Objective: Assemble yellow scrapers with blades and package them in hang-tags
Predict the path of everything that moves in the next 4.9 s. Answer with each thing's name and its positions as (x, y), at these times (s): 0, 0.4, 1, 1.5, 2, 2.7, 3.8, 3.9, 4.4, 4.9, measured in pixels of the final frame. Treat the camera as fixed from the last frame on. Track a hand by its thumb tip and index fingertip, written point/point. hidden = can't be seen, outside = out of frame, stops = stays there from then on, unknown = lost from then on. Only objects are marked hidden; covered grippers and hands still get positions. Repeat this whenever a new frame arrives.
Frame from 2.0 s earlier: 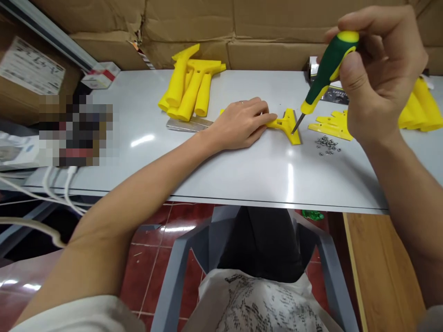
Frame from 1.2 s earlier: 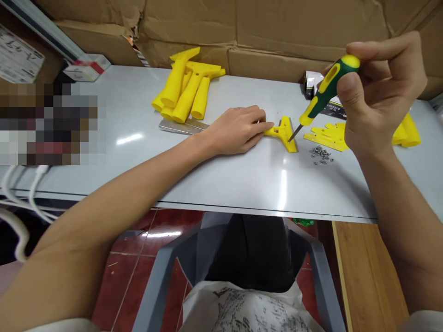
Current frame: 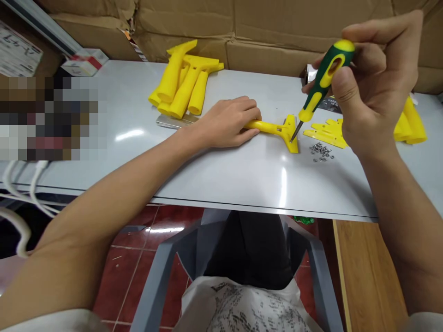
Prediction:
right hand: (331, 86)/(342, 36) (350, 81)/(332, 39) (328, 96)/(333, 41) (317, 106)/(337, 38) (316, 101)/(334, 38) (312, 104)/(328, 39) (304, 102)/(323, 44) (302, 102)/(321, 46) (298, 103)/(321, 43) (299, 99)/(326, 38)

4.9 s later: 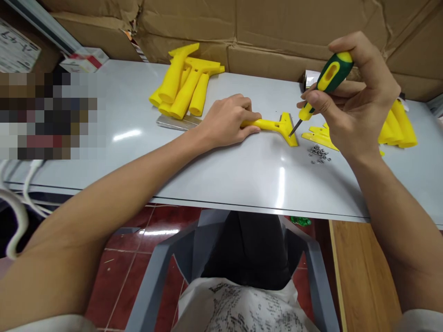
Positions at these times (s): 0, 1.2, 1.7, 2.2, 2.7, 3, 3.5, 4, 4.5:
green and yellow screwdriver: (320, 89) (320, 90) (322, 91) (322, 89) (322, 88) (321, 88) (330, 81) (344, 68) (333, 78)
left hand: (257, 127)/(260, 123) (260, 128)/(261, 123) (259, 128)/(261, 123) (259, 128)/(260, 123) (259, 128)/(259, 123) (259, 129)/(260, 124) (259, 127)/(260, 122) (257, 129)/(260, 124) (250, 122)/(260, 114)
right hand: (299, 103)/(324, 47) (307, 99)/(325, 46) (311, 100)/(326, 53) (307, 97)/(325, 49) (307, 92)/(329, 44) (306, 95)/(324, 44) (328, 93)/(354, 25) (337, 79)/(387, 13) (326, 85)/(358, 53)

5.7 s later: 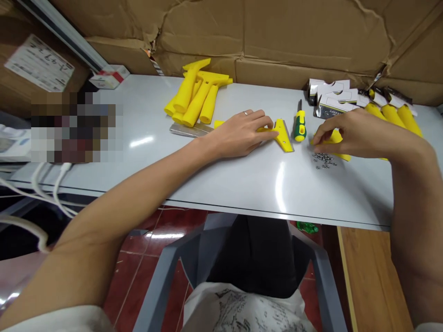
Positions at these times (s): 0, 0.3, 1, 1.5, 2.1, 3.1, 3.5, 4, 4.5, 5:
yellow scraper with blade: (263, 131) (264, 133) (266, 136) (267, 137) (268, 139) (268, 133) (266, 132) (265, 132) (266, 135) (263, 126)
small metal screw: hidden hidden (308, 146) (288, 133) (288, 133) hidden hidden hidden hidden hidden
left hand: (264, 138)/(276, 136) (259, 136)/(274, 136) (265, 141)/(275, 135) (269, 141)/(274, 144) (271, 142)/(274, 147) (274, 144)/(275, 145) (272, 147)/(282, 141) (276, 147)/(278, 143) (277, 141)/(272, 139) (268, 127)/(279, 121)
right hand: (314, 149)/(315, 148) (315, 154)/(313, 157) (308, 148)/(310, 151) (289, 134)/(287, 134) (291, 128)/(284, 134) unknown

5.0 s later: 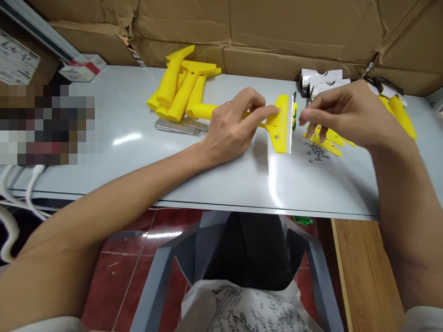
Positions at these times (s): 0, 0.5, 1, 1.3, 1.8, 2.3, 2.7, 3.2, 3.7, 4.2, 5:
yellow scraper with blade: (255, 119) (246, 103) (250, 126) (249, 134) (250, 136) (246, 131) (246, 132) (247, 129) (251, 127) (251, 127) (251, 130)
left hand: (260, 119)/(272, 113) (273, 111)/(269, 87) (278, 140)/(268, 127) (270, 142)/(266, 136) (274, 147)/(269, 139) (290, 121)/(266, 135) (283, 124)/(265, 138) (288, 124)/(263, 141) (282, 130)/(273, 138) (280, 130)/(270, 138) (273, 135)/(262, 142)
right hand: (298, 120)/(302, 129) (313, 159)/(311, 163) (306, 159)/(301, 161) (303, 137)/(303, 140) (286, 125)/(286, 121) (275, 134)/(278, 127) (274, 134)/(274, 125) (275, 131)/(279, 126) (275, 141)/(284, 113) (274, 140)/(285, 117) (272, 138)/(282, 123)

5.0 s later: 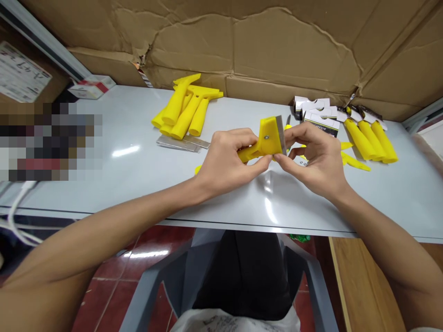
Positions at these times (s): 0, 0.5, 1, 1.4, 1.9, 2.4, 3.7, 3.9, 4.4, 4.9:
yellow scraper with blade: (251, 151) (247, 155) (246, 158) stops
green and yellow screwdriver: (288, 126) (288, 126) (287, 135) (327, 118) (310, 120) (308, 122) (306, 121) (306, 121) (301, 118) (302, 119)
left hand: (270, 156)/(260, 162) (260, 159)/(255, 161) (264, 162)/(254, 168) (262, 160)/(252, 169) (261, 160)/(253, 168) (262, 160)/(255, 164) stops
right hand: (270, 159)/(279, 146) (278, 160)/(268, 155) (290, 146)/(275, 148) (349, 90)/(343, 79) (324, 102)/(324, 92) (323, 109)/(322, 93) unknown

